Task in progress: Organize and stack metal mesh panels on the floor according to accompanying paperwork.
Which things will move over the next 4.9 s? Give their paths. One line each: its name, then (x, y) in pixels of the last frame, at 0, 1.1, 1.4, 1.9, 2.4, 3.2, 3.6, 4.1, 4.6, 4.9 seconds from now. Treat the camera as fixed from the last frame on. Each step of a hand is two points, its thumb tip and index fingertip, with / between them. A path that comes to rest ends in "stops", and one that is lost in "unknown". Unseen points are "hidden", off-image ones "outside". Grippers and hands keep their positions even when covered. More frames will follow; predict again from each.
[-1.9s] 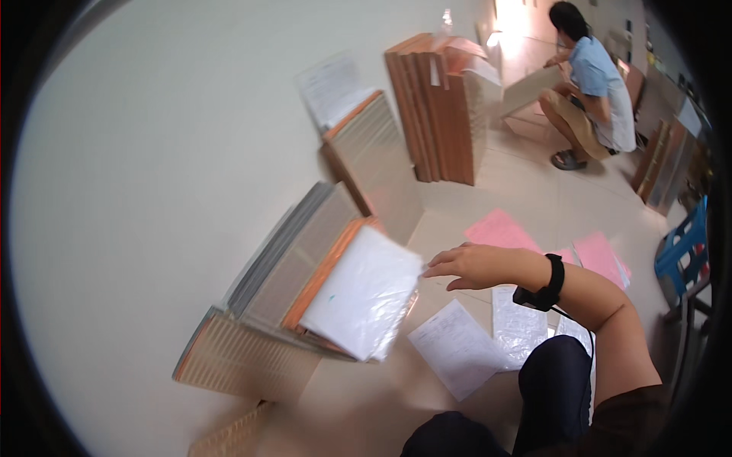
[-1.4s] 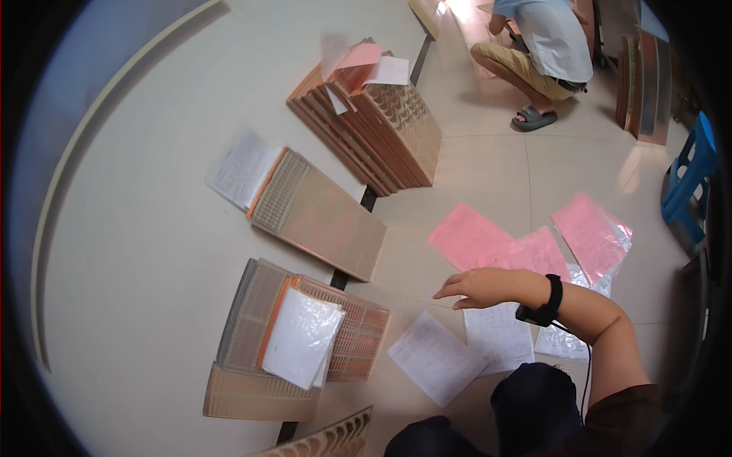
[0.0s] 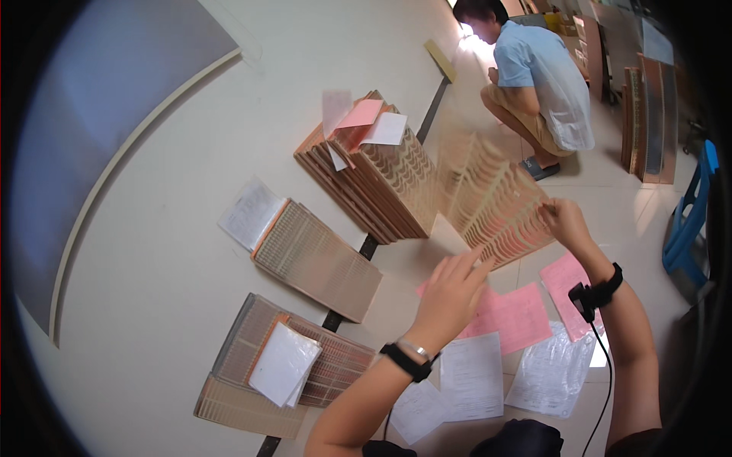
wavy-patterned metal panel: (494, 200) (395, 186) stops
stack of copper panels with white paperwork: (307, 363) (307, 363) (307, 363) (307, 363) (303, 363) (312, 358) (324, 357) (322, 358) (314, 330) (314, 330)
left hand: (480, 287)/(486, 260) (353, 424)/(356, 415) (365, 416)/(367, 408) (291, 385)/(295, 382) (263, 385)/(256, 379) (272, 390)/(252, 379) (281, 388)/(258, 384) (275, 395)/(251, 394) (223, 428)/(219, 429) (228, 424)/(223, 423)
right hand: (539, 210)/(542, 214) (461, 173)/(467, 164) (503, 395)/(493, 409) (519, 401)/(501, 396) (337, 332)/(330, 324) (299, 307)/(307, 305) (324, 291)/(320, 299) (336, 293)/(334, 297) (388, 305)/(394, 297) (393, 318)/(400, 307)

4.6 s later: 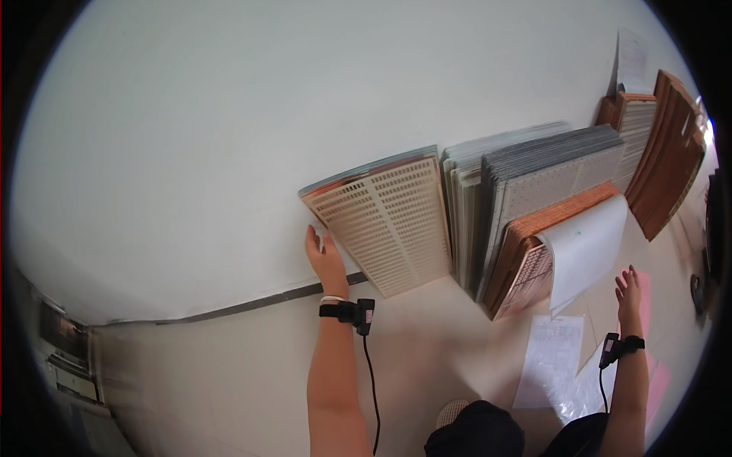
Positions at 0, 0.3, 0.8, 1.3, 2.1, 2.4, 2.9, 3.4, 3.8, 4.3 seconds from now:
slotted metal panel: (383, 226) (386, 225) (368, 276) (549, 234) (644, 306) (639, 316) (642, 320) (640, 323) (638, 296) (611, 265)
left hand: (324, 233)/(310, 226) (344, 235)/(328, 223) (288, 299)/(293, 293) (348, 280)/(365, 231) (623, 274)/(625, 264) (626, 287)/(625, 279) (635, 293)/(635, 284) (632, 290)/(631, 279) (623, 267)/(620, 255) (579, 236)/(582, 235)
right hand: (631, 272)/(630, 266) (630, 290)/(630, 282) (627, 301)/(623, 291) (620, 343)/(615, 315) (646, 376)/(646, 368) (637, 385)/(636, 379) (633, 388)/(633, 381) (629, 390)/(628, 381) (612, 422)/(608, 418) (618, 442)/(614, 442)

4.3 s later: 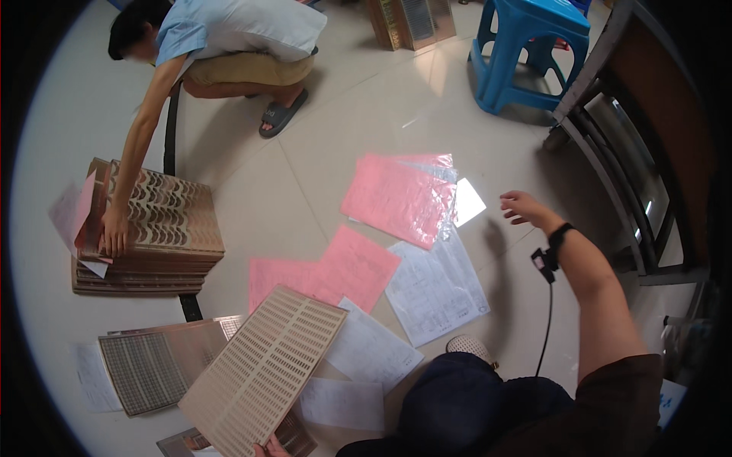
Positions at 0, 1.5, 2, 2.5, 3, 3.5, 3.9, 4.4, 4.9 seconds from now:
slotted metal panel: (265, 371) (275, 368) (278, 367) (283, 366) (290, 362) (286, 369) (265, 394) (239, 429) outside
pink paperwork sheet: (426, 160) (426, 160) (426, 160) (426, 160) (426, 160) (417, 169) (410, 166) (426, 110) (312, 318)
left hand: (252, 447)/(249, 429) (260, 449)/(251, 437) (261, 446)/(252, 435) (265, 447)/(256, 437) (268, 440)/(258, 430) (258, 441)/(252, 432) outside outside outside
right hand: (503, 201)/(501, 200) (435, 214)/(436, 212) (440, 207)/(439, 203) (444, 192)/(443, 184) (440, 201)/(439, 199) (441, 185)/(456, 173) (446, 175)/(451, 175) (486, 70)/(483, 64) (298, 220)/(310, 220)

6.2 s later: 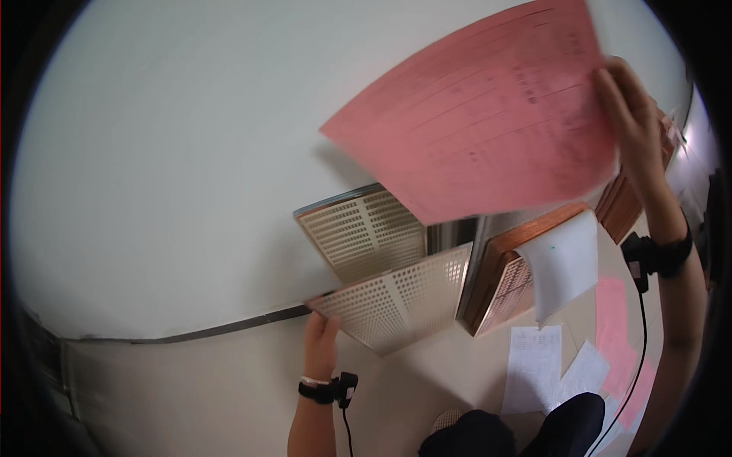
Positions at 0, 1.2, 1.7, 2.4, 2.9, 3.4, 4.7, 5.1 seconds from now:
stack of copper panels with white paperwork: (532, 266) (532, 266) (532, 266) (532, 266) (532, 266) (529, 275) (552, 283) (567, 291)
slotted metal panel: (398, 297) (393, 313) (345, 291) (341, 276) (351, 290) stops
stack of slotted metal panels: (364, 228) (350, 221) (292, 237) (305, 210) stops
pink paperwork sheet: (480, 120) (405, 266) (323, 249) (335, 241) stops
left hand: (335, 317)/(335, 298) (326, 268)/(322, 255) (284, 289)/(277, 278) (281, 274)/(270, 273) (415, 317)/(405, 299) (519, 288)/(506, 258) (535, 297)/(511, 267) (546, 313)/(523, 284)
right hand: (601, 79)/(586, 67) (441, 210)/(420, 184) (367, 213)/(355, 201) (612, 215)/(604, 186) (610, 224)/(609, 211) (590, 204)/(591, 205) (620, 211)/(599, 210) (618, 227)/(602, 224)

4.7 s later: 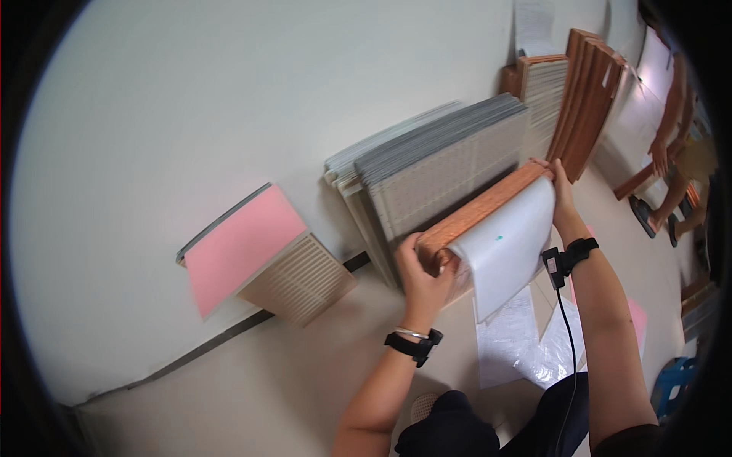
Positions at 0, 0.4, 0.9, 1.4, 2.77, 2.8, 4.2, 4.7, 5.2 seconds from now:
stack of copper panels with white paperwork: (492, 238) (505, 245) (436, 359) (328, 368) (300, 286) stops
large copper grid panel: (448, 183) (448, 183) (448, 183) (448, 183) (448, 183) (448, 183) (580, 294) (591, 313) (579, 313)
left hand: (452, 260)/(418, 234) (468, 275)/(432, 250) (346, 372)/(326, 349) (221, 408)/(232, 373) (330, 348)/(322, 337) (338, 348)/(331, 336) (488, 309)/(493, 306) (502, 311)/(508, 307) (490, 315)/(496, 310)
right hand: (554, 157)/(531, 158) (556, 174)/(537, 173) (513, 277)/(492, 277) (380, 278)/(356, 288) (451, 186)/(430, 159) (451, 187)/(431, 160) (629, 354)/(620, 354) (603, 385)/(599, 386) (600, 384)/(596, 383)

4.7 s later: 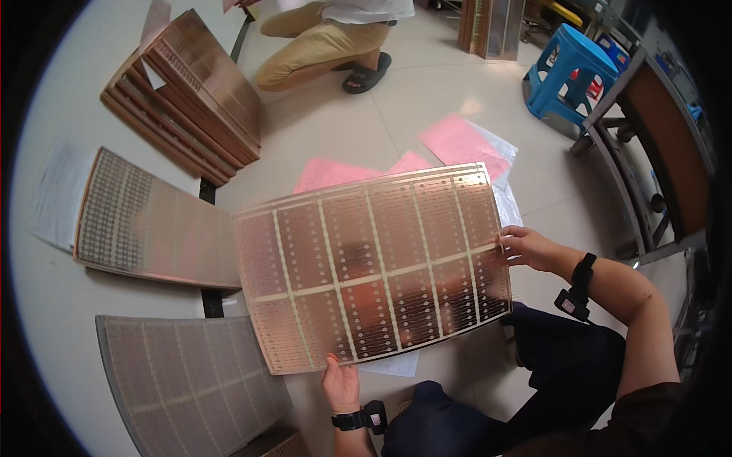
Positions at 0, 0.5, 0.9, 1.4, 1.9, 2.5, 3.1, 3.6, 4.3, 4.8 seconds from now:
large copper grid panel: (380, 272) (374, 280) (367, 290) (368, 300) (351, 350) (199, 357) (212, 348) stops
left hand: (329, 359)/(330, 346) (331, 367)/(330, 355) (329, 377)/(331, 370) (333, 377)/(337, 372) (338, 407)/(340, 399) (254, 410)/(252, 397) (293, 412)/(273, 387) (377, 416)/(356, 396) (412, 373)/(390, 363) (395, 371)/(381, 364)
right hand: (501, 238)/(499, 241) (496, 242)/(493, 243) (490, 244)/(486, 243) (488, 239)/(479, 241) (406, 321)/(409, 326) (471, 232)/(462, 232) (512, 190)/(505, 193) (516, 172)/(512, 169) (493, 190)/(492, 190) (500, 174)/(516, 167)

